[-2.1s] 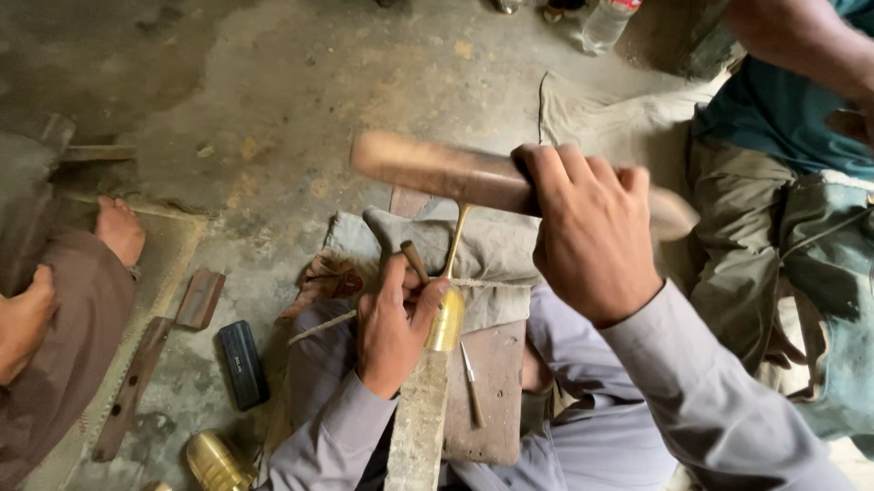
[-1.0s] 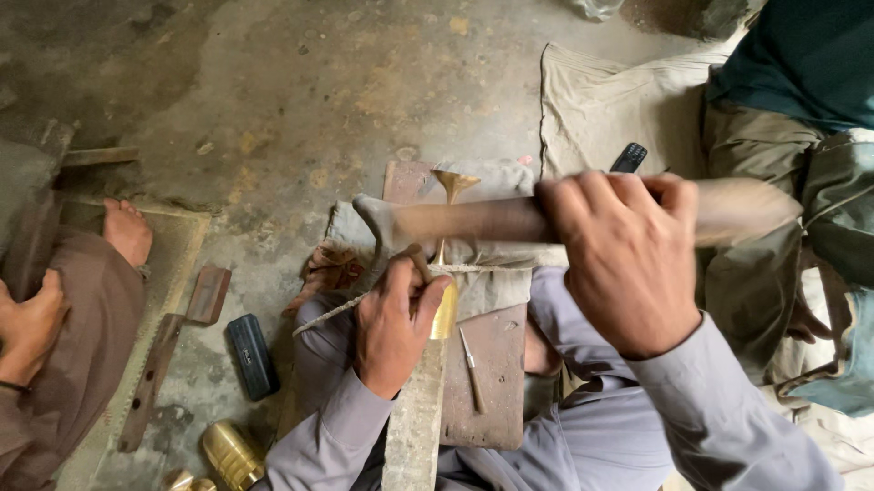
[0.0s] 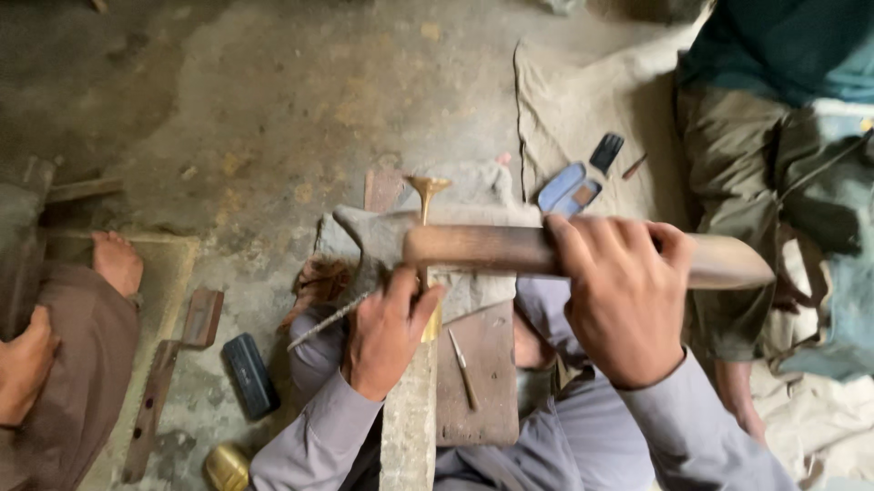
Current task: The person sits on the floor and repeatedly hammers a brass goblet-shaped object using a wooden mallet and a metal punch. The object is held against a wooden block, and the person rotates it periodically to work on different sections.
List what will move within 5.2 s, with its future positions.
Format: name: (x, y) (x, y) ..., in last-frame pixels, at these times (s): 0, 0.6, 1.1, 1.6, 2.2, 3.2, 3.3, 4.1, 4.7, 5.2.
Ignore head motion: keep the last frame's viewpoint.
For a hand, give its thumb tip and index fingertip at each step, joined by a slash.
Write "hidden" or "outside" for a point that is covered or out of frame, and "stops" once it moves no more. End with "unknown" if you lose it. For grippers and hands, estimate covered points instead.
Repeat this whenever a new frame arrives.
long wooden mallet: (580, 254) (572, 298) (467, 299) (560, 261) (566, 241) (568, 239) (587, 243) (579, 261) (497, 296) (509, 305)
metal punch: (422, 278) (416, 271) (390, 294) (397, 297) hidden (432, 278) (437, 282) (455, 285) (378, 269) (385, 277)
left hand: (440, 292)/(417, 278) (438, 278)/(422, 266) (408, 314)/(397, 298) (426, 301)/(406, 290) (427, 306)/(402, 300) (453, 297)/(435, 276) (456, 298)/(436, 283) (468, 309)/(452, 278) (396, 286)/(386, 275) (404, 295)/(396, 275)
right hand: (587, 257)/(558, 211) (588, 322)/(570, 273) (431, 340)/(479, 303) (567, 282)/(570, 228) (508, 245)/(489, 219) (573, 252)/(561, 220) (576, 251)/(560, 217) (582, 284)/(579, 245) (463, 321)/(501, 293) (478, 332)/(493, 296)

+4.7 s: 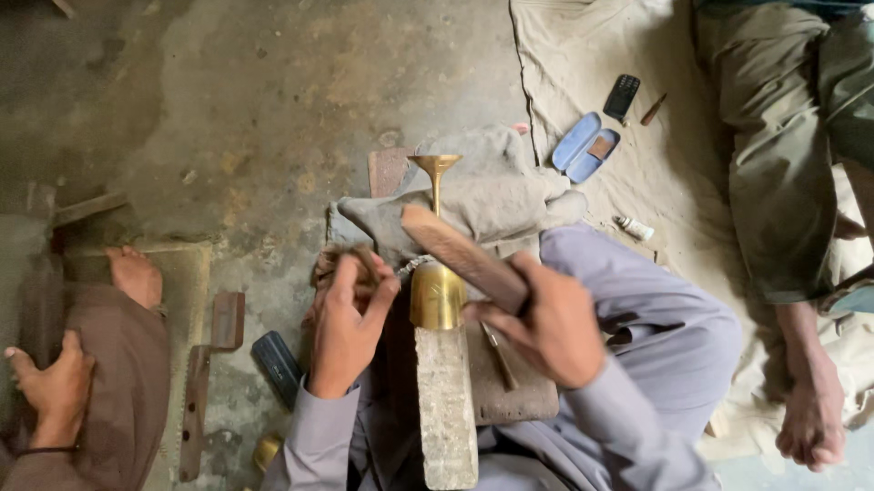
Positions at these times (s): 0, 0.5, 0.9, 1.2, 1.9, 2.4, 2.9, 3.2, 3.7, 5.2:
long wooden mallet: (498, 282) (515, 286) (625, 313) (634, 322) (675, 311) (701, 305) (684, 288) (668, 281) (638, 254) (521, 308)
metal punch: (370, 266) (379, 273) (459, 255) (490, 261) (496, 276) (483, 278) (477, 281) (467, 280) (455, 271) (371, 279)
left hand: (391, 282)/(379, 271) (400, 291)/(390, 269) (463, 290)/(463, 239) (481, 296)/(492, 249) (455, 286)/(502, 267) (453, 284)/(480, 273) (452, 289)/(480, 272) (454, 298)/(465, 269) (457, 298)/(456, 259) (392, 305)/(379, 297)
right hand: (463, 314)/(503, 278) (484, 319)/(498, 275) (585, 358)/(614, 307) (625, 365)/(650, 307) (611, 352)/(666, 309) (618, 349)/(704, 298) (626, 339)/(695, 283) (630, 337)/(694, 274) (653, 300)/(648, 208) (493, 348)/(512, 313)

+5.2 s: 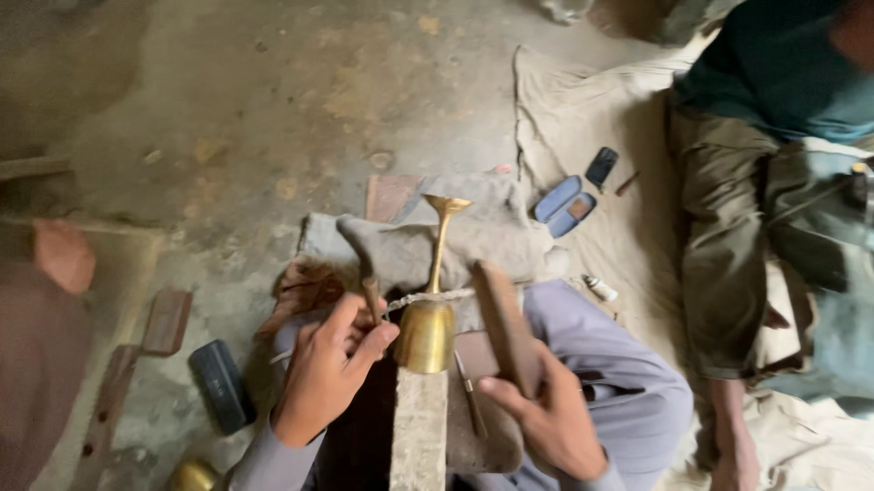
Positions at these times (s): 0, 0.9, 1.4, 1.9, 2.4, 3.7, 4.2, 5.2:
long wooden mallet: (513, 348) (636, 375) (591, 370) (605, 346) (610, 324) (542, 252) (515, 226) hidden
metal punch: (373, 300) (506, 315) (493, 324) (491, 318) (469, 305) (438, 290) (452, 283) (425, 308)
left hand: (392, 330)/(377, 319) (483, 340)/(504, 303) (459, 330)/(510, 314) (450, 330)/(484, 315) (461, 327)/(465, 300) (450, 317)/(443, 295) (468, 304)/(455, 279) (431, 332)/(424, 318)
right hand: (484, 384)/(501, 351) (585, 409)/(620, 369) (576, 393)/(612, 363) (602, 377)/(635, 338) (615, 345)/(636, 302) (560, 274)/(564, 216) (440, 311)/(443, 273) unknown

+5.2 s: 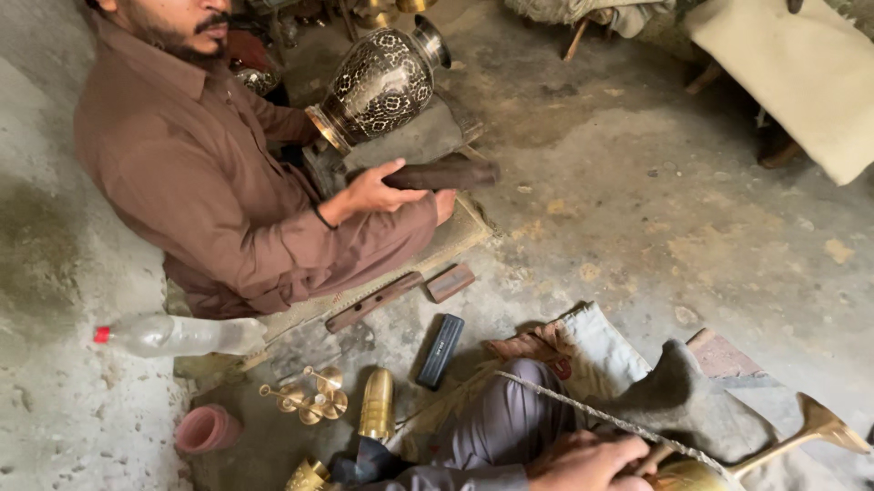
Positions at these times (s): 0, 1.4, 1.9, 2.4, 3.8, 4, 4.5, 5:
metal punch: (653, 460) (746, 477) outside outside outside outside (674, 402) (688, 415)
left hand: (645, 483)/(639, 467) outside/(741, 469) outside outside outside outside/(718, 490) (680, 438)/(683, 416) (694, 443)/(691, 423)

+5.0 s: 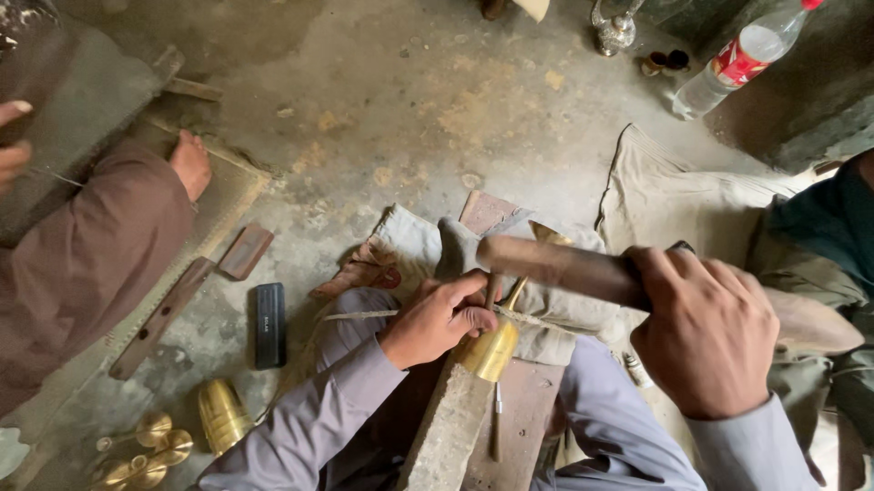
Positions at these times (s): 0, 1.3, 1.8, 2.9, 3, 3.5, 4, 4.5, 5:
long wooden mallet: (649, 286) (595, 217) (658, 269) (722, 364) (722, 350) (752, 326) (684, 360) (678, 409) (632, 405)
metal punch: (492, 292) (484, 279) (486, 296) (484, 274) (505, 282) (538, 310) (559, 324) (574, 346) (572, 351)
left hand: (501, 314)/(495, 296) (508, 303)/(485, 301) (509, 316)/(484, 312) (497, 299)/(482, 292) (517, 307)/(499, 290) (538, 337)/(539, 302) (542, 338)/(558, 322) (550, 347)/(567, 344) (549, 349)/(566, 347)
right hand: (659, 296)/(646, 254) (639, 252)/(609, 208) (642, 269)/(613, 230) (698, 395)/(731, 357) (688, 396)/(727, 363) (674, 366)/(707, 338) (641, 406)/(672, 370) (611, 432)/(649, 412) (611, 446)/(646, 419)

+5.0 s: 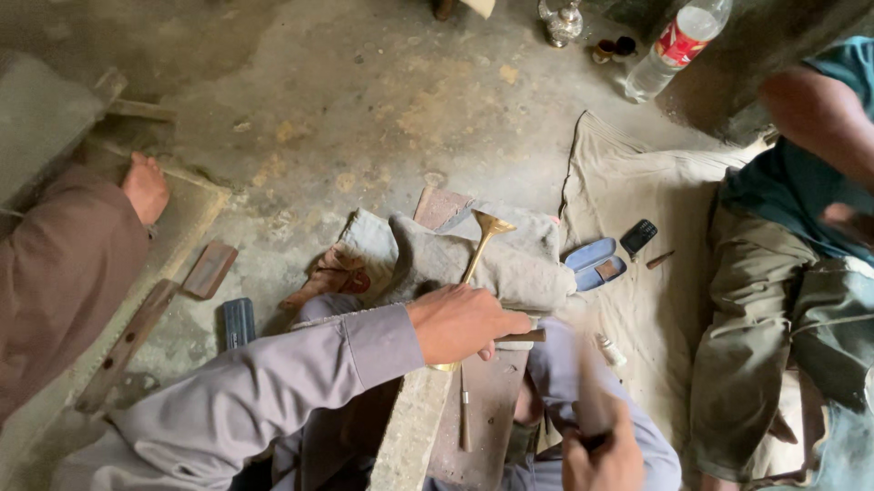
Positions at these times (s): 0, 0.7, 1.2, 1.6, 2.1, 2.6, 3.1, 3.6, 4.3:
long wooden mallet: (590, 382) (604, 396) (601, 389) (655, 365) (627, 271) (558, 201) (562, 214) (593, 224) (607, 258)
metal punch: (520, 336) (501, 339) (489, 341) (434, 274) (441, 276) (440, 274) (427, 276) (429, 289) (433, 305)
left hand: (498, 336)/(515, 332) (456, 342)/(502, 332) (457, 341)/(490, 331) (457, 307)/(450, 294) (452, 305)/(448, 285) (452, 298)/(447, 284) (451, 299)/(434, 294) (451, 303)/(429, 307) (451, 318)/(431, 309)
right hand: (573, 424)/(604, 393) (561, 421)/(595, 396) (584, 414)/(618, 386) (611, 392)/(646, 356) (643, 295)/(643, 242) (579, 230)/(565, 191) (568, 220)/(551, 194) (576, 236)/(548, 209) (587, 266)/(561, 229)

